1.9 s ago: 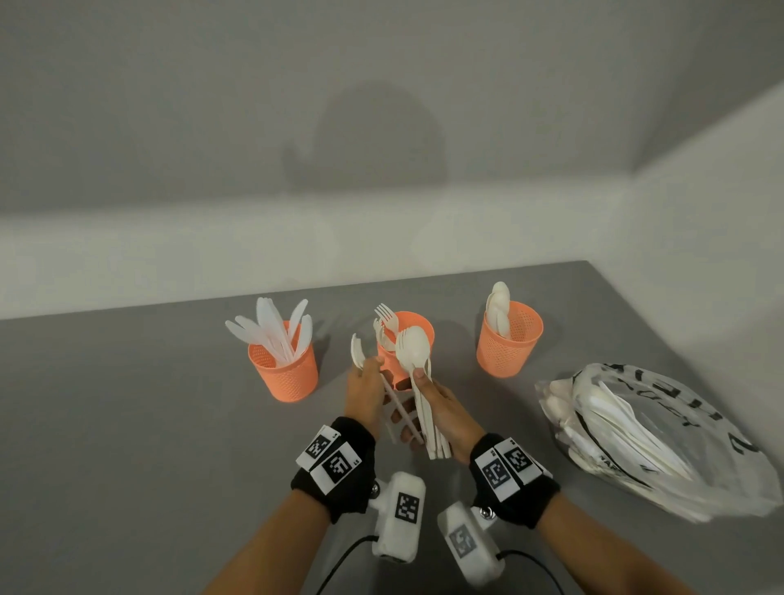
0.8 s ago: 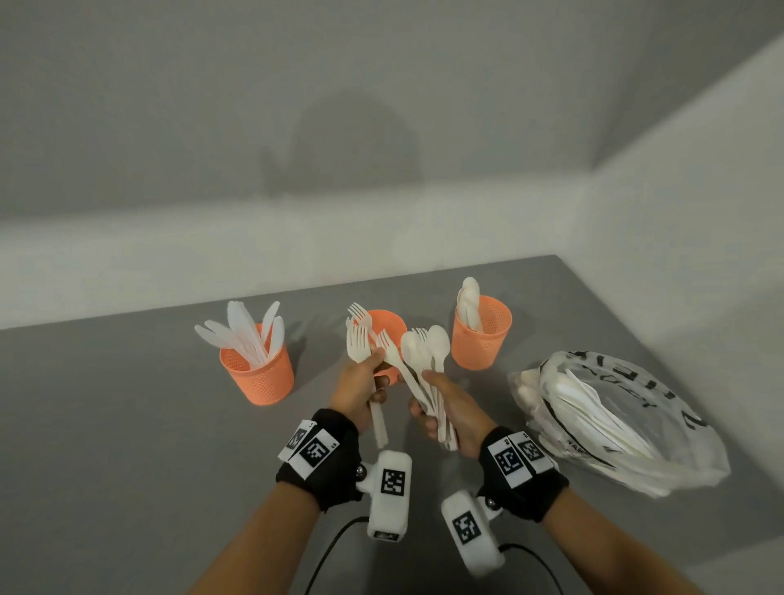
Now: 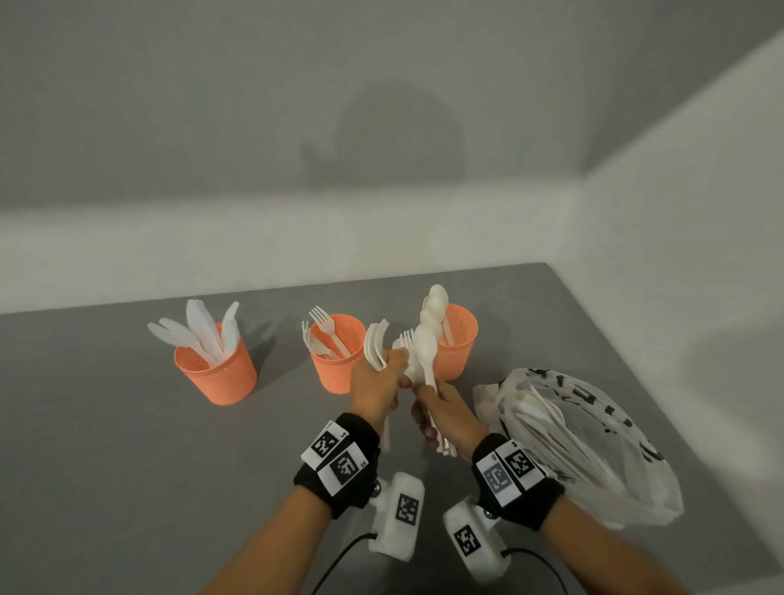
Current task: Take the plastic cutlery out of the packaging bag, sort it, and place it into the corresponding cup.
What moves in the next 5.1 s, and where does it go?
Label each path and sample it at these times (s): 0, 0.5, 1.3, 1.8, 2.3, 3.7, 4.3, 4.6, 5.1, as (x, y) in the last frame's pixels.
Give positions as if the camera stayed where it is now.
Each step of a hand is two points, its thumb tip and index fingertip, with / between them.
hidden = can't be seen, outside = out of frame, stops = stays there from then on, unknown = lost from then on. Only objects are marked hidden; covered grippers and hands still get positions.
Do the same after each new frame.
clear plastic bag with black lettering: (583, 444) (583, 444) (583, 444) (583, 444) (583, 444) (569, 453) stops
bunch of white plastic forks: (379, 366) (378, 374) (328, 296) (342, 323) (349, 328) stops
bunch of white plastic spoons and forks: (429, 384) (426, 377) (476, 279) (450, 310) (451, 335) stops
left hand: (397, 352)/(402, 365) (401, 348)/(408, 365) (346, 269)/(350, 301) (358, 308)/(355, 302) (425, 316)/(437, 309) (506, 401)/(520, 381) stops
right hand: (413, 379)/(403, 394) (412, 368)/(401, 381) (457, 265)/(461, 298) (435, 298)/(447, 289) (476, 328)/(481, 345) (534, 455)/(546, 425) (528, 448)/(548, 412) (526, 444)/(540, 404) (531, 449)/(547, 402)

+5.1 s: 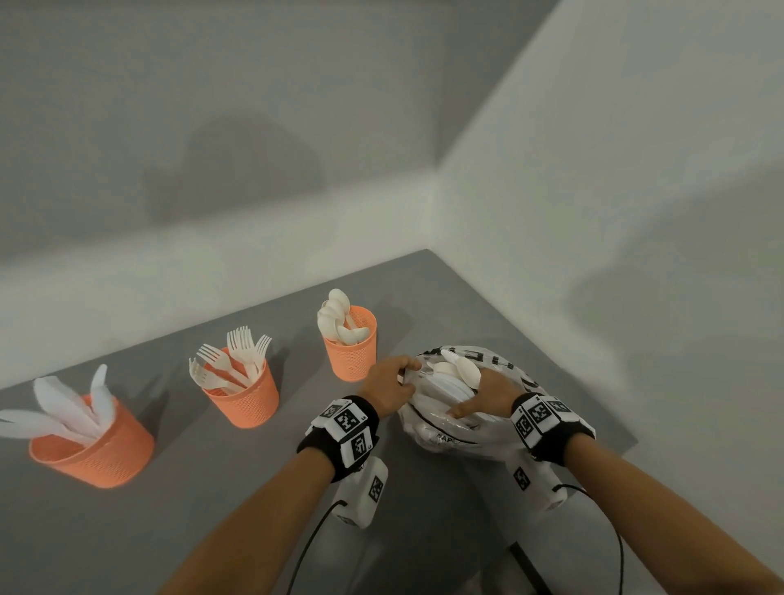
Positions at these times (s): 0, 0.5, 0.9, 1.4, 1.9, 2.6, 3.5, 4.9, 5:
bunch of mixed white plastic cutlery: (457, 378) (446, 333) (335, 347) (238, 368) (233, 394) (219, 403) stops
white plastic knife: hidden hidden hidden hidden (199, 390) (56, 420) (52, 404) hidden hidden
left hand: (409, 384)/(418, 363) (373, 354)/(387, 357) (290, 372)/(348, 387) (234, 374)/(224, 374) (204, 390)/(206, 406) (19, 382)/(45, 387) (77, 359)/(83, 355) (192, 358)/(214, 369) (191, 355)/(209, 367)
right hand: (443, 414)/(448, 370) (425, 346)/(431, 346) (311, 356)/(316, 360) (212, 396)/(226, 380) (208, 435)/(205, 398) (194, 416)/(208, 422) (180, 419)/(183, 411) (191, 417)/(170, 425) (190, 414)/(179, 425)

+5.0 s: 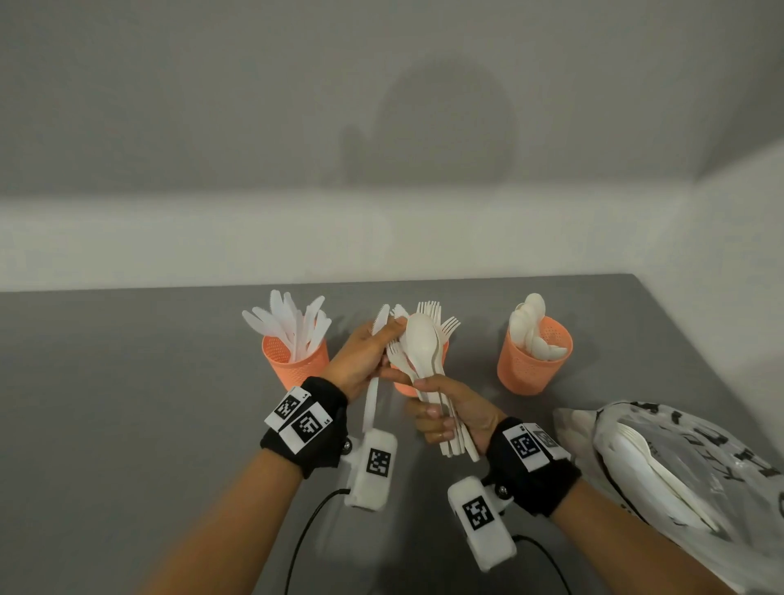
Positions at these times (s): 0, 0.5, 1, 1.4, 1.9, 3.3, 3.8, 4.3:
bunch of mixed white plastic cutlery: (430, 380) (417, 378) (411, 385) (417, 366) (416, 367) (435, 372) (455, 376) (490, 378)
pair of white plastic knives: (375, 363) (364, 356) (316, 281) (241, 270) (289, 316) hidden hidden hidden
small bunch of white plastic forks: hidden hidden hidden hidden hidden (394, 323) (399, 341) (444, 340)
left hand: (405, 319)/(415, 335) (382, 311)/(399, 321) (274, 245)/(299, 252) (249, 237)/(254, 250) (334, 310)/(305, 290) (394, 314)/(410, 325) (436, 332)/(428, 330) (472, 332)/(468, 342)
right hand: (410, 380)/(393, 383) (397, 374)/(379, 383) (389, 385)/(394, 403) (396, 362)/(409, 382) (392, 364)/(405, 378) (417, 350)/(403, 360) (436, 353)/(426, 372) (455, 374)/(456, 384)

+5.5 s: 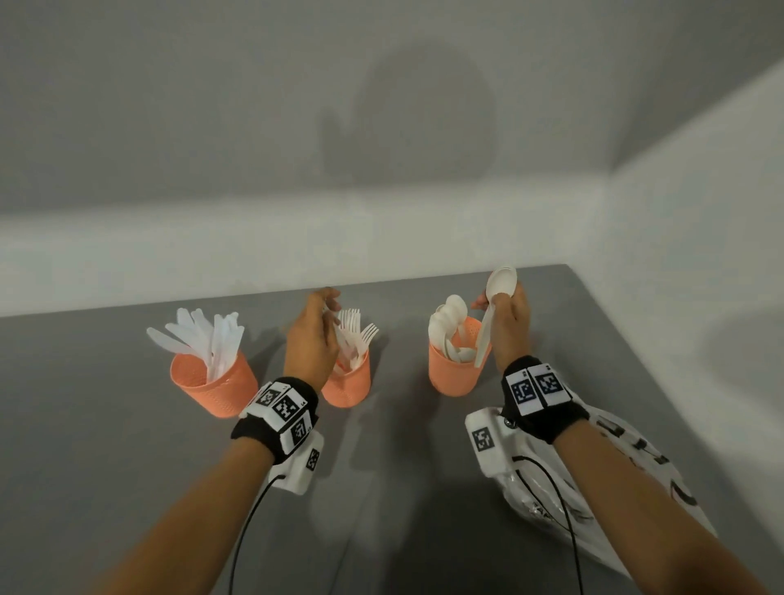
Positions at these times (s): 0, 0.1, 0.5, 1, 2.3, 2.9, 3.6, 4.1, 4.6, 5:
clear plastic bag with black lettering: (612, 481) (612, 481) (612, 481) (612, 481) (565, 470) (564, 462) (569, 470) (560, 472) (596, 464) (596, 464)
bunch of mixed white plastic cutlery: (492, 309) (491, 308) (487, 305) (459, 328) (469, 331) (469, 331) (469, 331) (469, 331) hidden hidden
thick bunch of mixed white plastic cutlery: hidden hidden hidden hidden (544, 444) (565, 443) (568, 454) (606, 434) (438, 390) (327, 405)
left hand: (323, 317)/(334, 295) (326, 329)/(339, 298) (329, 331)/(343, 301) (371, 330)/(339, 316) (507, 437)/(528, 418) (509, 420)/(523, 401) (515, 438)/(529, 418) (522, 431)/(531, 412) (423, 430)/(442, 452) (348, 450)/(344, 456)
right hand: (495, 298)/(486, 289) (490, 294)/(486, 286) (491, 294)/(485, 280) (468, 321)/(459, 300) (531, 473)/(548, 445) (544, 478)/(557, 435) (549, 486)/(551, 445) (564, 428)/(587, 418) (404, 365)/(419, 370) (290, 395)/(298, 390)

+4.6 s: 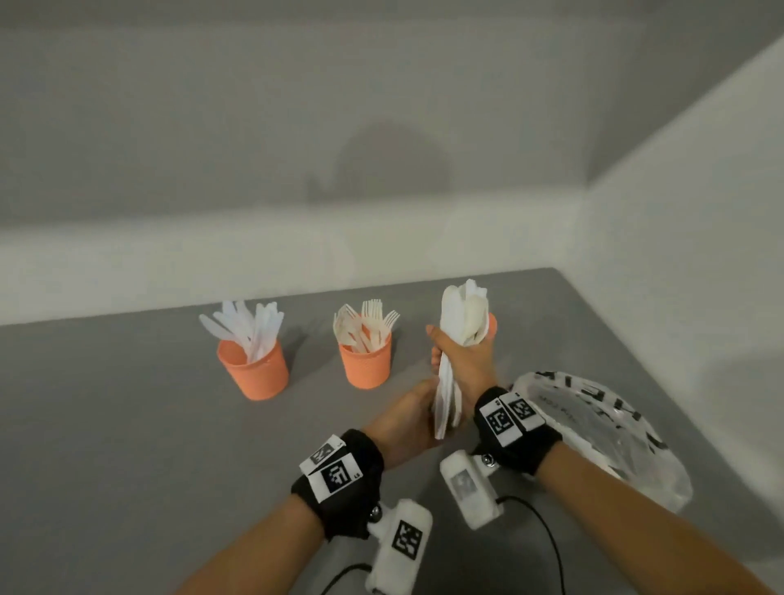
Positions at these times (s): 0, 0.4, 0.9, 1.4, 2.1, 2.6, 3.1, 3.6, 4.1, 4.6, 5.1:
thick bunch of mixed white plastic cutlery: (456, 350) (364, 365) (355, 350) (342, 353) (341, 347) (330, 351) (319, 358) (332, 355) (333, 368) (341, 367) (341, 367)
white plastic knife: hidden hidden hidden (324, 370) (196, 293) (225, 324) hidden hidden hidden hidden hidden
left hand: (446, 380)/(463, 397) (384, 400)/(381, 405) (324, 356)/(327, 375) (318, 341)/(310, 353) (195, 285)/(194, 289) (231, 332)/(226, 303) (305, 320)/(304, 321) (313, 318)/(294, 297) (315, 328)/(318, 319) (322, 310)/(321, 312) (328, 319)/(335, 322)
right hand: (426, 330)/(439, 335) (333, 358)/(338, 355) (331, 344)/(328, 347) (315, 353)/(314, 351) (321, 344)/(314, 347) (310, 349)/(304, 357) (300, 362)/(296, 370) (314, 374)/(314, 365) (314, 387)/(315, 385) (322, 373)/(323, 374) (322, 367)/(326, 375)

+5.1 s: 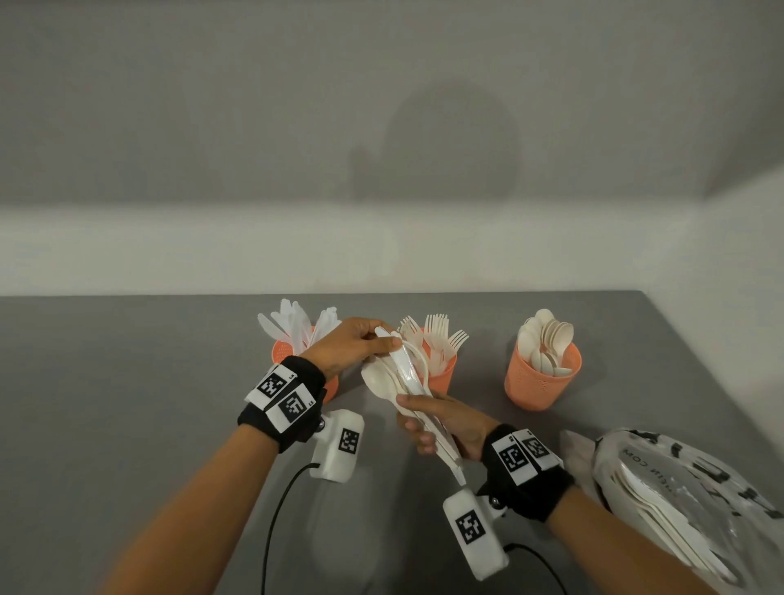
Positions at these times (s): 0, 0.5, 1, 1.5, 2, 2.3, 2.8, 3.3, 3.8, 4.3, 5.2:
thick bunch of mixed white plastic cutlery: (412, 397) (416, 381) (406, 379) (406, 371) (409, 371) (406, 377) (413, 395) (430, 391) (436, 392) (460, 384) (556, 390)
few white plastic knives: (412, 378) (403, 346) (370, 322) (262, 291) (290, 325) hidden hidden hidden hidden hidden hidden
white plastic fork: hidden hidden hidden hidden hidden hidden (404, 349) (343, 355) (366, 355) (391, 384) (493, 401)
left hand: (400, 339)/(406, 342) (384, 294)/(384, 309) (355, 282)/(361, 289) (268, 287)/(246, 249) (296, 331)/(293, 317) (357, 325)/(363, 312) (388, 301)/(384, 309) (376, 313)/(375, 319) (410, 334)/(409, 340) (423, 343)/(437, 356) (509, 340)/(521, 343)
right hand: (391, 396)/(394, 404) (397, 394)/(394, 376) (390, 387)/(384, 367) (391, 365)/(383, 368) (392, 362)/(381, 369) (384, 372)/(377, 376) (394, 391)/(384, 398) (422, 381)/(413, 404) (429, 390)/(420, 410) (446, 402)/(441, 391) (541, 380)/(504, 373)

